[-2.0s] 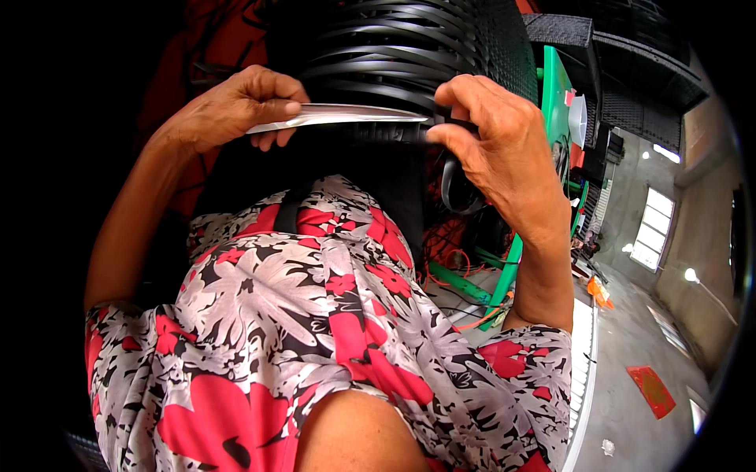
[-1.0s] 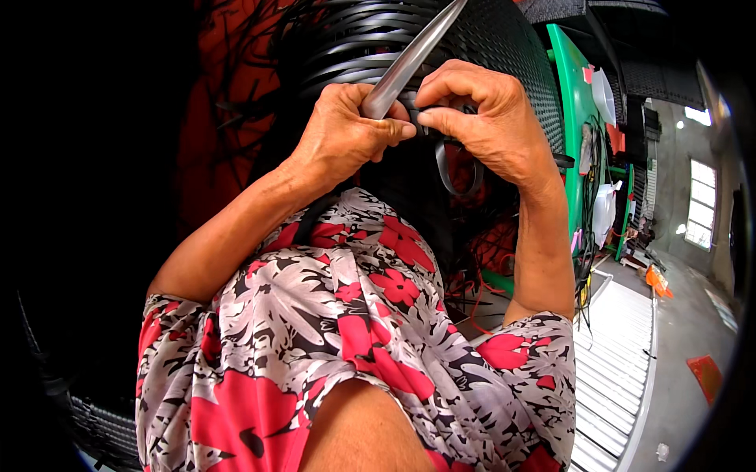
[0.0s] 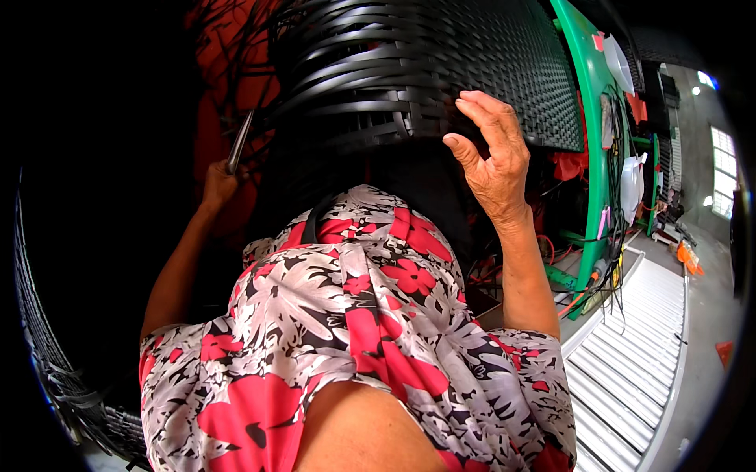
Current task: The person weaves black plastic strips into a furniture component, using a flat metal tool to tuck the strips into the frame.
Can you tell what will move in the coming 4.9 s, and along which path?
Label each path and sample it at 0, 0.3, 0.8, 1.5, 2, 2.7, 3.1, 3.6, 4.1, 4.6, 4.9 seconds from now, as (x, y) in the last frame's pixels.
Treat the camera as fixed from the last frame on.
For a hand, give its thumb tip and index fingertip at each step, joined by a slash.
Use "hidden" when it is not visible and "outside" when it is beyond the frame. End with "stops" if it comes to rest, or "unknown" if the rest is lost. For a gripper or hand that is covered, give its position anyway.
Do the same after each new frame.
black woven furniture panel: (431, 65) (444, 57) (440, 62) (413, 67) (451, 53) (444, 43) (438, 38) (434, 39) (429, 25) (440, 22) (463, 41)
flat metal weaving tool: (240, 142) (239, 162) (340, 52) (324, 39) (328, 37) (404, 175) (443, 192) (440, 190) (448, 149) (437, 148) (361, 48)
left hand: (245, 169)/(244, 166) (264, 137)/(270, 116) (363, 120)/(342, 134) (358, 122)/(334, 141) (365, 129)/(364, 112) (383, 123)/(381, 112) (374, 106)/(380, 99) (373, 101)/(380, 87) (374, 80)/(379, 67) (369, 73)/(381, 57) (376, 92)/(367, 79)
right hand: (443, 135)/(462, 102) (434, 131)/(457, 96) (556, 140)/(529, 123) (557, 136)/(527, 113) (444, 120)/(459, 106) (440, 122)/(453, 116) (434, 117)/(441, 102) (431, 98)/(434, 87) (430, 71)/(431, 66) (427, 83)/(414, 58) (475, 142)/(478, 127)

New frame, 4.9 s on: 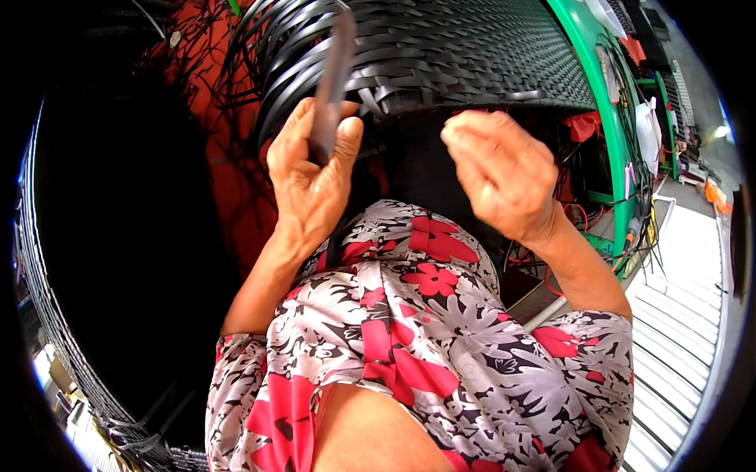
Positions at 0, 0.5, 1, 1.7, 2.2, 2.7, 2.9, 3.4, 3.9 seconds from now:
black woven furniture panel: (425, 50) (428, 34) (420, 34) (427, 40) (441, 40) (420, 39) (402, 36) (387, 37) (376, 40)
flat metal weaving tool: (333, 85) (295, 55) (279, 63) (192, 134) (224, 140) (196, 113) (251, 130) (342, 95) (349, 54)
left hand: (359, 122)/(348, 110) (353, 110)/(348, 123) (356, 109)/(350, 123) (269, 168)/(266, 174) (261, 164)/(262, 165) (263, 122)/(277, 120) (306, 136)/(306, 128) (348, 126)/(340, 97) (362, 112)/(354, 122)
right hand: (462, 143)/(459, 130) (441, 105)/(443, 89) (442, 87)/(450, 87) (461, 123)/(451, 120) (496, 105)/(467, 114) (388, 81)/(401, 5) (361, 31)/outside (399, 116)/(393, 76) (381, 125)/(383, 89)

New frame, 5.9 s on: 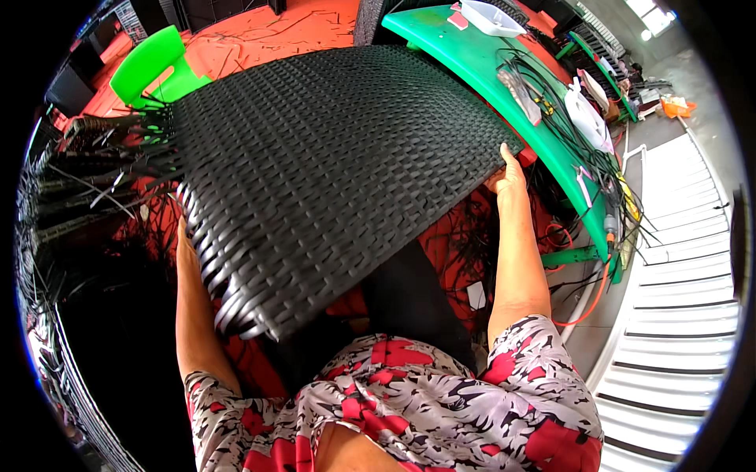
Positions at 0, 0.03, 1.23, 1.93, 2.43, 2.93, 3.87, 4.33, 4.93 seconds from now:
black woven furniture panel: (331, 159) (329, 157) (195, 161) (123, 285) (166, 281) (259, 218) (282, 233) (271, 244) (247, 203)
left hand: (190, 210)/(205, 205) (188, 211)/(202, 205) (115, 287)/(119, 278) (99, 303)/(100, 295) (78, 252)/(78, 246) (132, 128)/(131, 126) (450, 297)/(446, 288) (342, 266)/(338, 242) (262, 290)/(262, 259)
right hand: (503, 139)/(492, 145) (503, 138)/(491, 142) (443, 124)/(436, 123) (298, 226)/(286, 226) (324, 232)/(308, 233) (346, 218)/(338, 222) (460, 235)/(403, 234) (462, 197)/(432, 191) (539, 146)/(542, 141)

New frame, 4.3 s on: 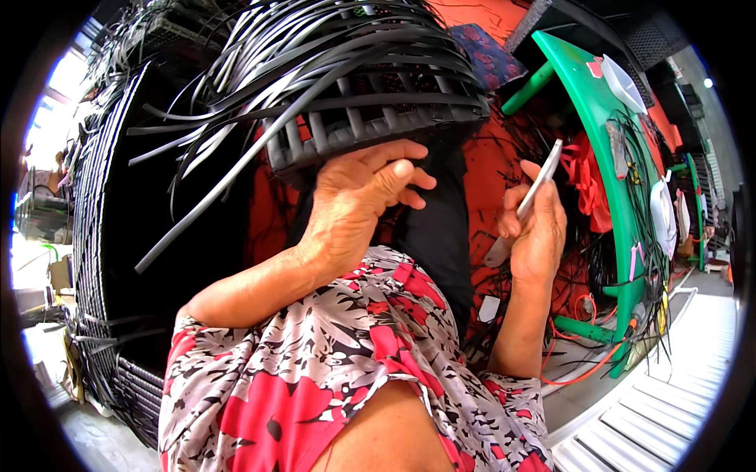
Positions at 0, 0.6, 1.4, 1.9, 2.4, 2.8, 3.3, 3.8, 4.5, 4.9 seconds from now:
black woven furniture panel: (360, 71) (348, 45) (251, 45) (293, 26) outside (349, 3) (338, 10) (319, 5) stops
flat metal weaving tool: (528, 198) hidden hidden hidden (619, 134) stops
left hand: (409, 164)/(414, 147) (307, 142)/(325, 120) (164, 99)/(256, 49) (223, 90)/(327, 61) (415, 167)/(429, 173) outside outside outside outside outside
right hand: (554, 183)/(525, 163) (620, 206)/(625, 204) (624, 205)/(633, 193) (593, 132)/(593, 122) (475, 44)/outside (383, 51)/outside outside (404, 2)/(403, 1) outside outside

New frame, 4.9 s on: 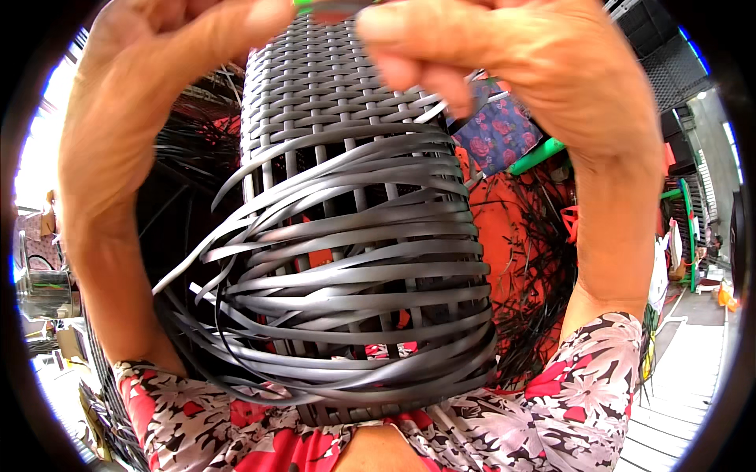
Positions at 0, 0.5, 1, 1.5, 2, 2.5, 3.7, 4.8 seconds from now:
black woven furniture panel: (348, 195) (338, 192) (337, 191) (322, 200) (328, 195) (344, 187) (325, 195) (334, 204)
long black plastic strip: (331, 7) (522, 123) (529, 159) (527, 154) (496, 129) (473, 119) (427, 132) (413, 102)
left hand: (273, 11)/(259, 5) (376, 174)/(375, 123) (350, 254)/(370, 182) (310, 240)/(323, 192) (296, 195)/(300, 143) (333, 120)/(338, 122) (358, 152)/(359, 134) (348, 135)/(346, 130)
right hand: outside/(336, 14) (642, 89)/(608, 56) (621, 127)/(605, 87) (586, 146)/(568, 121) (525, 146)/(517, 144) (518, 129)/(505, 117) (456, 132)/(444, 129) (449, 103)/(446, 102)

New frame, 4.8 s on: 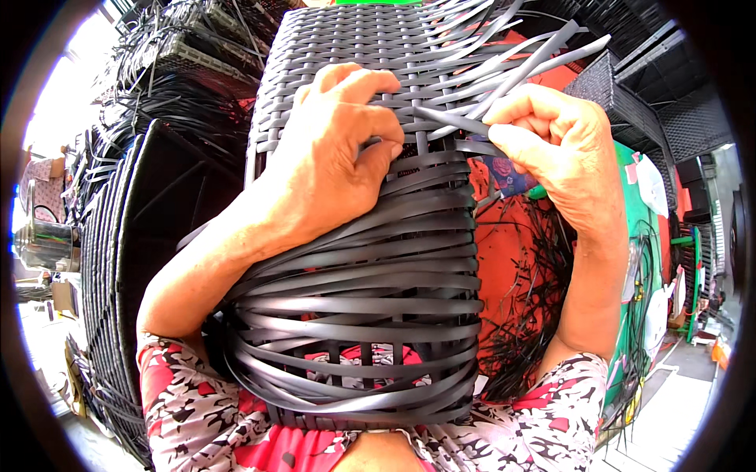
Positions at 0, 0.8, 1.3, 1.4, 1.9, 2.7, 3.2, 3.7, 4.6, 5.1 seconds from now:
black woven furniture panel: (360, 206) (374, 190) (360, 209) (361, 210) (376, 216) (362, 214) (357, 202) (357, 183) (374, 204) (394, 196)
long black plastic strip: (458, 122) (513, 143) (442, 155) (436, 156) (429, 160) (425, 145) (433, 139) (419, 125) (391, 97) (433, 138)
left hand: (388, 141)/(386, 136) (405, 234)/(421, 215) (347, 178)/(354, 170) (349, 171)/(362, 160) (381, 163)/(388, 152) (355, 229)/(358, 196) (411, 327)/(411, 281) (427, 302)/(424, 256) (358, 167)/(352, 159) (374, 151)/(374, 140)
right hand: (493, 130)/(490, 127) (493, 5)/outside (485, 156)/(479, 141) (473, 154)/(470, 142) (452, 165)/(449, 149) (450, 158)/(454, 140) (435, 148)/(431, 127) (437, 141)/(433, 128) (437, 104)/(429, 99) (455, 132)/(473, 135)

